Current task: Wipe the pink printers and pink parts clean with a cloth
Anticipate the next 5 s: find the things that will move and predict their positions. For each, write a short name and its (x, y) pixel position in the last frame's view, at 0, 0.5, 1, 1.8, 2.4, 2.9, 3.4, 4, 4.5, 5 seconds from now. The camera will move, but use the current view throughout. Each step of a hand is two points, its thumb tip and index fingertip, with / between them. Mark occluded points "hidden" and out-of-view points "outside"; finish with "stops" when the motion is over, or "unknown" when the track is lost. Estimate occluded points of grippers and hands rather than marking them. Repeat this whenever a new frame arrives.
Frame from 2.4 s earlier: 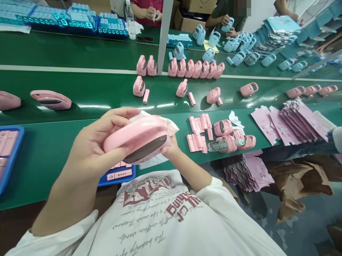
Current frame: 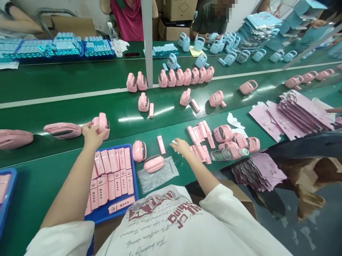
white cloth: (174, 143) (163, 147) (138, 133) (134, 149) (164, 154) (164, 155) (164, 156) (176, 152) (146, 162) (172, 142)
pink printer with handle: (102, 126) (95, 116) (107, 118) stops
pink printer with handle: (63, 130) (63, 130) (74, 138) (116, 171) (133, 184) (148, 174) (144, 166) (151, 159) (156, 143) (156, 154)
small pink rectangular part: (161, 144) (156, 134) (124, 121) stops
left hand: (108, 130)/(104, 128) (99, 123)/(94, 120) unknown
right hand: (170, 144)/(174, 142) (158, 144)/(161, 141) (136, 128)/(136, 130) (137, 167)/(124, 154) (160, 173)/(150, 153) (156, 153)/(140, 165) (160, 174)/(153, 153) (165, 160)/(157, 144) (159, 186)/(146, 162) (166, 144)/(158, 143)

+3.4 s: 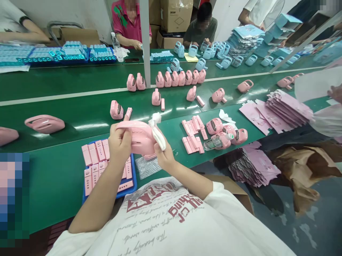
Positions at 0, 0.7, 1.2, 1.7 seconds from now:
white cloth: (157, 131) (167, 130) (142, 134) (165, 125)
pink printer with handle: (140, 139) (147, 136) (152, 127) (151, 135)
left hand: (130, 128)/(133, 124) (136, 128)/(128, 119) (147, 133)/(149, 131) (145, 140)/(141, 127)
right hand: (153, 143)/(148, 131) (157, 132)/(152, 126) (152, 149)/(142, 136) (160, 126)/(153, 127)

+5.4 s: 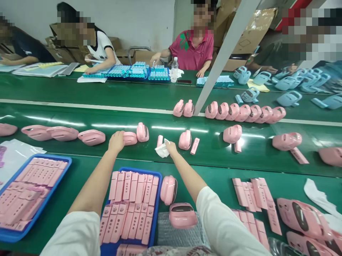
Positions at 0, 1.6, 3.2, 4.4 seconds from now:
white cloth: (162, 149) outside (219, 227) hidden
pink printer with handle: (128, 138) hidden (185, 229) outside
small pink rectangular part: (159, 142) (195, 189) stops
right hand: (164, 142)/(163, 140) outside/(186, 243) outside/(204, 207) unknown

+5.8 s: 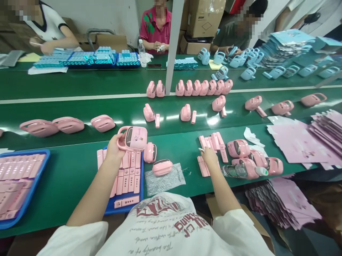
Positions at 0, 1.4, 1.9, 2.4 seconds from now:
white cloth: (201, 150) (148, 128) (170, 136) (182, 154)
pink printer with handle: (134, 139) (124, 110) stops
pink printer with handle: (103, 123) (117, 121) (152, 129) (171, 143)
pink printer with handle: (68, 125) (68, 125) (68, 125) (86, 121)
left hand: (124, 135)/(125, 133) (116, 127)/(115, 125) (150, 128)/(152, 117) (91, 112)/(87, 119)
right hand: (202, 151)/(203, 150) (143, 122)/(143, 119) (166, 132)/(168, 133) (180, 149)/(184, 152)

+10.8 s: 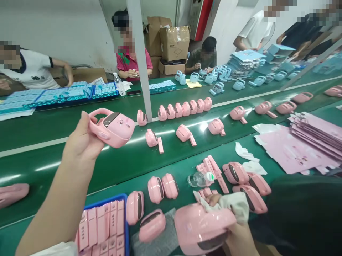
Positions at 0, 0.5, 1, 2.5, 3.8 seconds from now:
white cloth: (234, 206) outside outside outside outside
pink printer with handle: (203, 228) outside outside outside outside
pink printer with handle: hidden (140, 182) (244, 159) (254, 152) (296, 239)
right hand: (223, 214)/(217, 207) outside outside outside/(286, 252) outside

